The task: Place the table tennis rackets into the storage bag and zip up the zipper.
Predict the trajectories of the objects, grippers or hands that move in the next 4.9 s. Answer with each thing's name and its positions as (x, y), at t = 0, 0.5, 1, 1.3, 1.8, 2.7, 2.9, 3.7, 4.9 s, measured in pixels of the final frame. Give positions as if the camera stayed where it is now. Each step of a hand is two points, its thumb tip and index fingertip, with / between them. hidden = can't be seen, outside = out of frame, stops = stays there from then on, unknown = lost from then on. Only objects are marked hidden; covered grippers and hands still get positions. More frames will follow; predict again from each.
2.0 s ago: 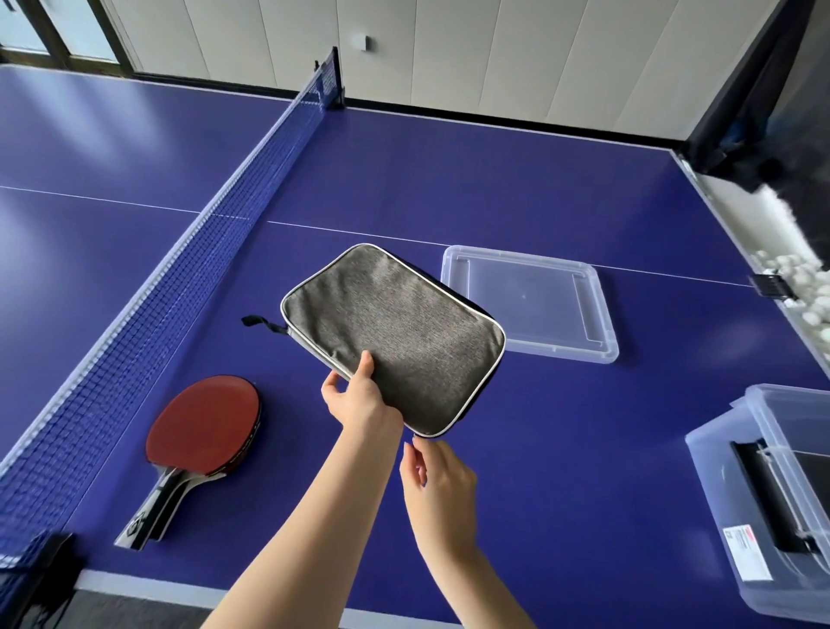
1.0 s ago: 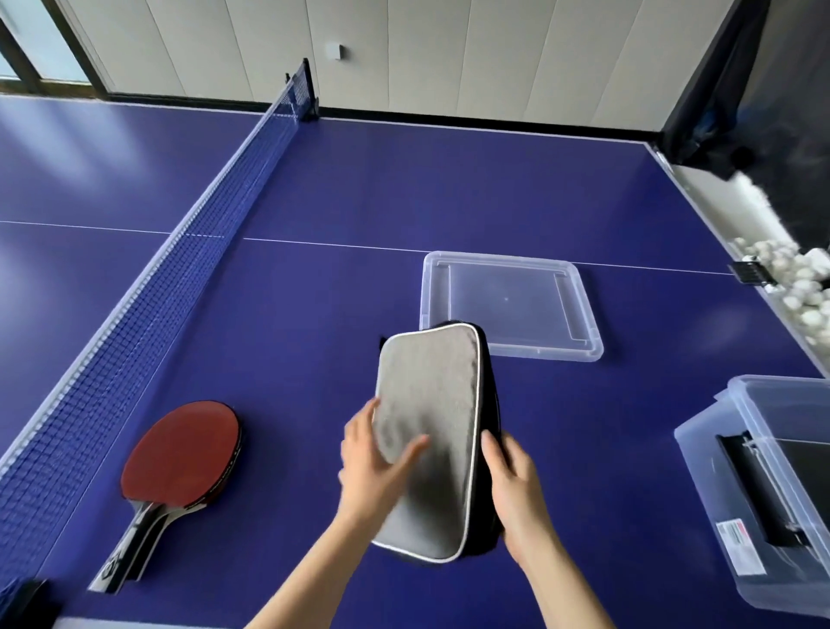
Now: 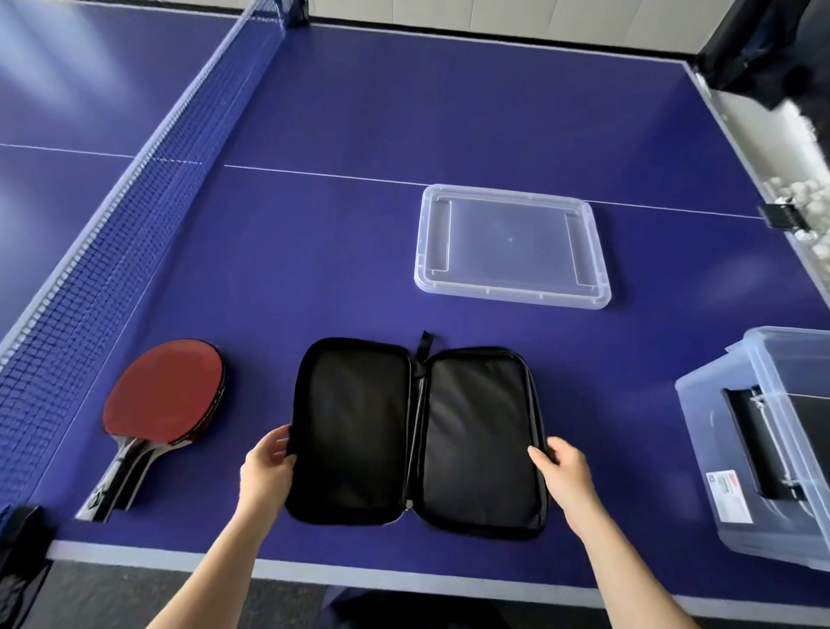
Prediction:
stacked pair of red table tennis rackets: (156, 409) (156, 409) (156, 409) (156, 409) (166, 409) (181, 383) (249, 381) (489, 406) (491, 401)
left hand: (294, 460)/(298, 430) (387, 482)/(362, 404) (386, 478)/(368, 402) (286, 407)/(272, 372) (149, 392)/(121, 380) (190, 376)/(172, 368) (256, 374)/(237, 366) (461, 397)/(426, 391) (296, 447)/(293, 435)
right hand: (531, 452)/(538, 462) (448, 473)/(458, 418) (451, 469)/(461, 416) (375, 414)/(401, 383) (201, 398)/(242, 380) (242, 380)/(265, 367) (310, 383)/(326, 368) (511, 405)/(521, 394) (520, 452)/(531, 436)

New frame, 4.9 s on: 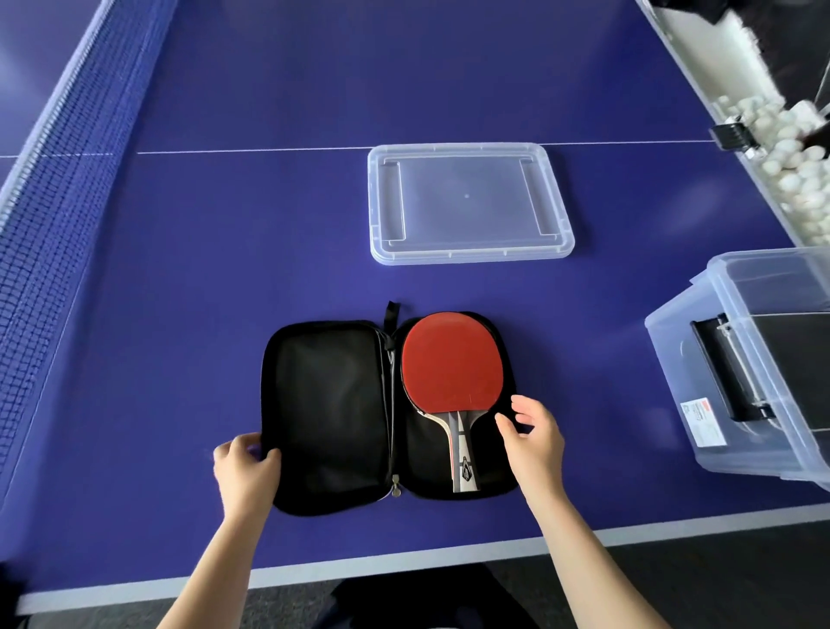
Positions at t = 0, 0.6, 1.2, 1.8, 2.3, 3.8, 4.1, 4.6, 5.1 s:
grey zippered racket bag: (389, 412) (447, 414) (460, 402) (467, 402) (466, 391) (385, 270) (395, 270) (396, 272) (404, 298)
left hand: (271, 451)/(266, 438) (418, 455)/(402, 418) (418, 392)/(383, 384) (451, 386)/(423, 385) (444, 379)/(415, 367) (371, 270)/(333, 289) (377, 270)/(340, 283) (371, 272)/(338, 265) (372, 300)/(343, 273)
right hand: (501, 415)/(510, 397) (386, 367)/(407, 371) (513, 373)/(515, 371) (523, 373)/(517, 365) (518, 355)/(512, 345) (479, 382)/(486, 396) (506, 345)/(519, 354) (536, 311)/(544, 312) (518, 290)/(525, 291)

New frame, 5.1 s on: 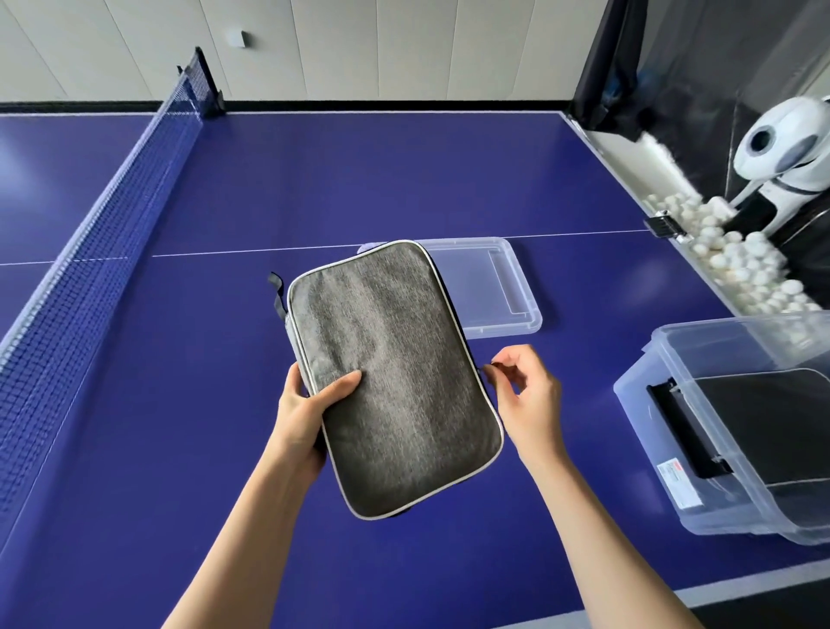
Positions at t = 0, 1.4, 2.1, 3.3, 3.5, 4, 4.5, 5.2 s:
grey zippered racket bag: (392, 377) (365, 485) (390, 478) (421, 461) (447, 457) (585, 457) outside outside
left hand: (364, 380)/(339, 358) (361, 476)/(369, 413) (390, 466)/(394, 410) (363, 446)/(369, 414) (398, 440)/(400, 406) (562, 434)/(549, 396) outside outside/(817, 345)
right hand: (489, 366)/(494, 366) (472, 380)/(469, 373) (451, 367)/(455, 350) (454, 448)/(467, 420) (486, 447)/(497, 420) (680, 475)/(665, 439) outside outside

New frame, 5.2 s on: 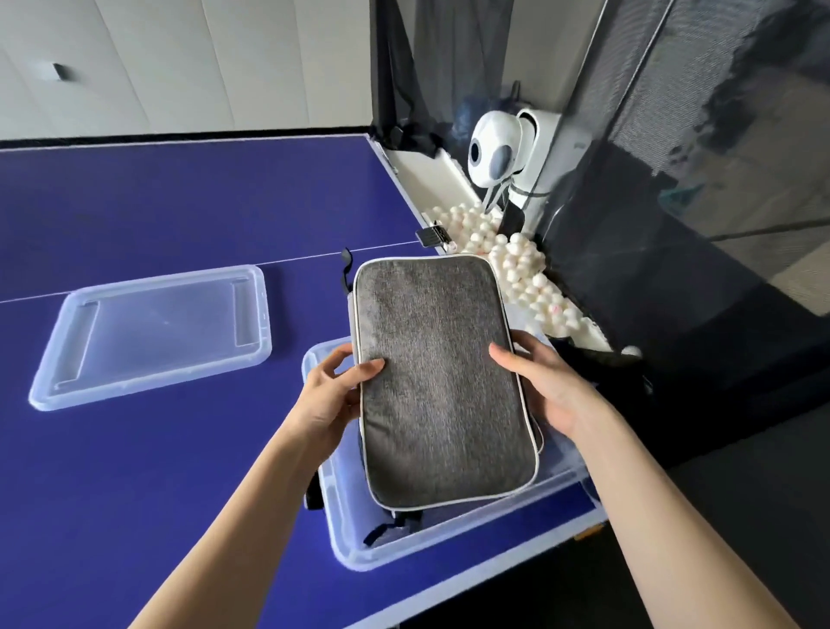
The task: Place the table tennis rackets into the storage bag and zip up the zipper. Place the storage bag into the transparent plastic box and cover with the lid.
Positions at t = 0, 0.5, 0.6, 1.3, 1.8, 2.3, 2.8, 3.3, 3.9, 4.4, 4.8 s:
grey zippered racket bag: (441, 381) (437, 341) (446, 341) (470, 381) (456, 412) (453, 418) (454, 419) (447, 413) stops
left hand: (383, 368)/(378, 352) (421, 369)/(388, 364) (436, 377)/(407, 369) (401, 397)/(366, 366) (396, 422)/(367, 401) (406, 431)/(367, 411) (405, 431)/(363, 412) (384, 392)/(352, 355) (196, 406)/(140, 379) (38, 394)/outside (52, 364)/outside
right hand: (488, 351)/(483, 341) (499, 358)/(501, 343) (508, 353)/(505, 338) (530, 343)/(522, 334) (500, 391)/(512, 364) (496, 399)/(509, 371) (499, 399)/(512, 370) (463, 369)/(469, 327) (329, 340)/(333, 305) (242, 324)/(269, 300) (248, 317)/(277, 301)

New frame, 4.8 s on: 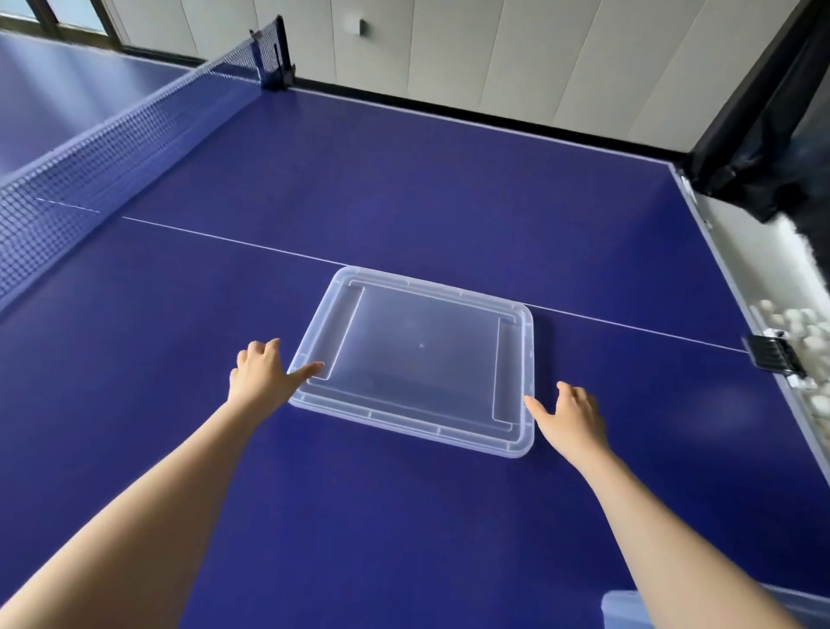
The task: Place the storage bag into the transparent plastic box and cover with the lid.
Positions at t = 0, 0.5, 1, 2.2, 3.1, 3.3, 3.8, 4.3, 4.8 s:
transparent plastic lid: (419, 357) (418, 358) (424, 351) outside outside outside outside outside outside
left hand: (321, 362)/(274, 340) (337, 363)/(302, 350) (337, 360)/(293, 341) (649, 570)/(531, 472) outside outside outside outside outside
right hand: (529, 395)/(563, 382) (501, 394)/(536, 386) (516, 382)/(553, 370) outside outside outside outside outside outside

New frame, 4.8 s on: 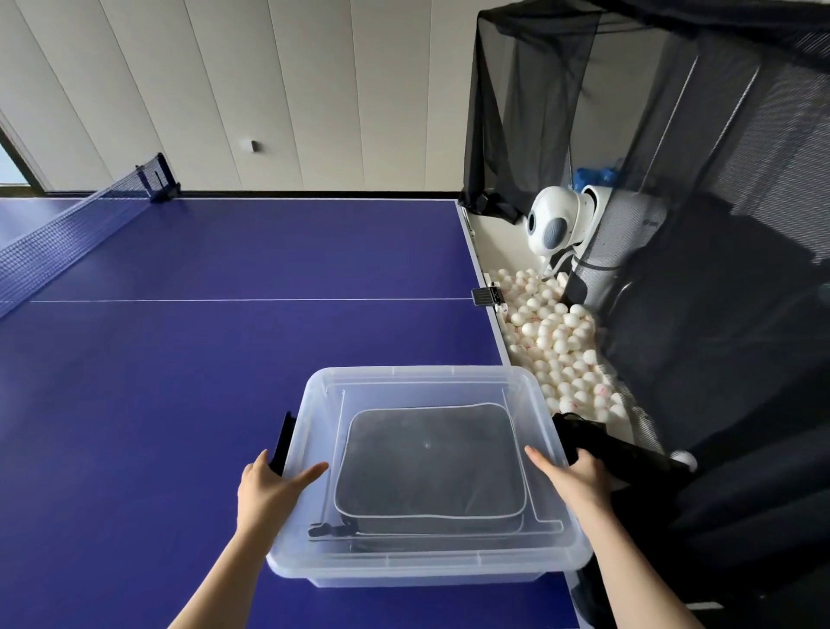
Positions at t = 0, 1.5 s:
left hand: (326, 464)/(288, 466) (322, 462)/(288, 447)

